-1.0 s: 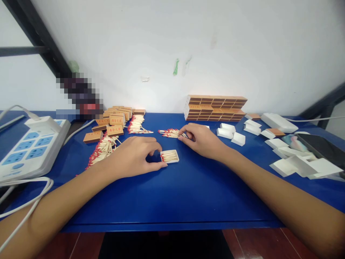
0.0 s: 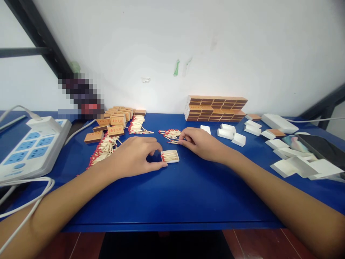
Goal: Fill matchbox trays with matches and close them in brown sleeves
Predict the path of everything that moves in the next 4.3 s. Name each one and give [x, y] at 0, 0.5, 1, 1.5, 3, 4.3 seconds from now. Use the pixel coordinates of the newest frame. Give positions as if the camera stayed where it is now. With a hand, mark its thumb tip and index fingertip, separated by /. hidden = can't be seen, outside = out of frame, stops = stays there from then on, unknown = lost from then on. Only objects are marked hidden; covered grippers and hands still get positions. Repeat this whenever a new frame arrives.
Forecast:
red-tipped match: [174, 142] [169, 150] [169, 153] hidden hidden hidden
right hand: [179, 141]/[183, 144] [175, 148]/[178, 152] [176, 147]/[177, 150] [175, 142]/[179, 145] [178, 139]/[180, 141] [175, 139]/[172, 138]

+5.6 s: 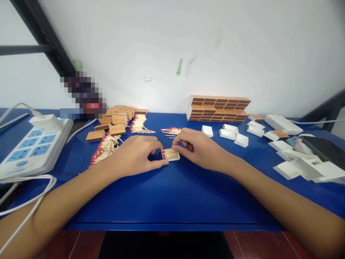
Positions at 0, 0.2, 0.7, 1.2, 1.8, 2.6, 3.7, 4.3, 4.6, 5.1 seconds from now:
red-tipped match: hidden hidden hidden hidden hidden hidden [181, 134] [181, 141] [180, 145] [181, 146]
right hand: [176, 147]/[176, 150] [173, 152]/[167, 155] [172, 154]/[170, 157] [172, 154]/[174, 156] [181, 139]/[181, 140] [178, 136]/[179, 139] [186, 136]/[190, 139] [188, 141]/[192, 144] [187, 145]/[190, 148] [186, 145]/[189, 147]

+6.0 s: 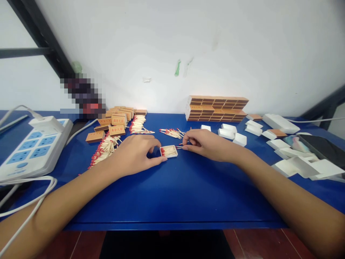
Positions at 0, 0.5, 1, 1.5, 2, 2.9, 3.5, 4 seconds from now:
red-tipped match: [180, 147] [172, 148] hidden hidden hidden hidden hidden hidden
red-tipped match: hidden hidden [176, 144] [177, 141] [170, 151] hidden hidden hidden
right hand: [184, 147]/[187, 148] [178, 147]/[182, 151] [181, 146]/[184, 147] [181, 141]/[185, 144] [175, 152]/[177, 155] [186, 136]/[188, 138] [192, 133]/[195, 137] [190, 141]/[193, 140]

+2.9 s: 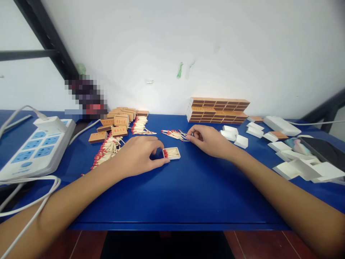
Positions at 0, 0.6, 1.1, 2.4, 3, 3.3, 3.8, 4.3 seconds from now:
red-tipped match: [186, 140] [186, 140] [188, 142] [173, 153] hidden hidden hidden hidden
left hand: [167, 160]/[162, 153] [167, 160]/[162, 153] [168, 160]/[163, 153] [169, 161]/[163, 153] [169, 165]/[164, 158] [170, 164]/[165, 157] [168, 162]/[161, 155] [171, 168]/[166, 156]
right hand: [188, 137]/[189, 139] [193, 135]/[197, 138] [192, 142]/[195, 141] [177, 155]/[183, 159] [176, 153]/[180, 154] [174, 156]/[180, 157] [202, 126]/[205, 129] [186, 129]/[189, 132]

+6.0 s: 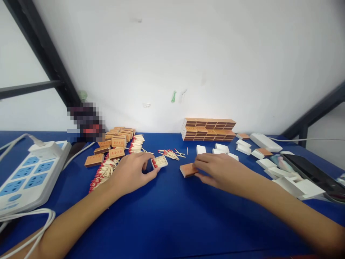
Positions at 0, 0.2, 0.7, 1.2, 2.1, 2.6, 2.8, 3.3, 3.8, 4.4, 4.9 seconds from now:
white tray filled with matches: [160, 163] [161, 165] [165, 170] [168, 172] [172, 175] [177, 181] [180, 195] hidden hidden hidden hidden
brown matchbox sleeve: [189, 170] [190, 173] [181, 168] [184, 171] [186, 173] [181, 182] [183, 193] [182, 177] [214, 131] stops
left hand: [157, 168]/[153, 165] [159, 171]/[156, 166] [163, 177]/[162, 169] [164, 178]/[166, 169] [170, 183]/[170, 168] [176, 202]/[173, 173] [181, 224]/[174, 184] [175, 195]/[169, 172] [172, 185]/[170, 176] [170, 182]/[169, 179] [167, 179]/[166, 179]
right hand: [198, 174]/[197, 172] [192, 184]/[186, 171] [180, 176]/[178, 166] [182, 179]/[177, 165] [181, 187]/[175, 167] [182, 190]/[170, 163] [178, 204]/[166, 165] [184, 186]/[176, 170] [212, 135]/[211, 128] [211, 130]/[212, 128] [206, 137]/[208, 139]

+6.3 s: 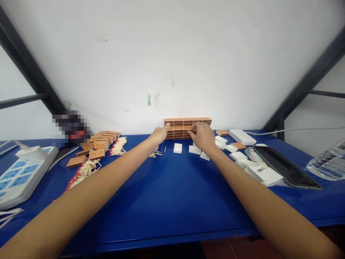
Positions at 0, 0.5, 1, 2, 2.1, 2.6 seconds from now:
empty white matchbox tray: [178, 148] [178, 148] [178, 148] [177, 151] [173, 153] [140, 170]
right hand: [189, 131]/[192, 129] [210, 118]/[213, 127] [204, 122]/[209, 130] [172, 155]/[172, 147] [166, 157]/[167, 147] [138, 161]/[140, 166]

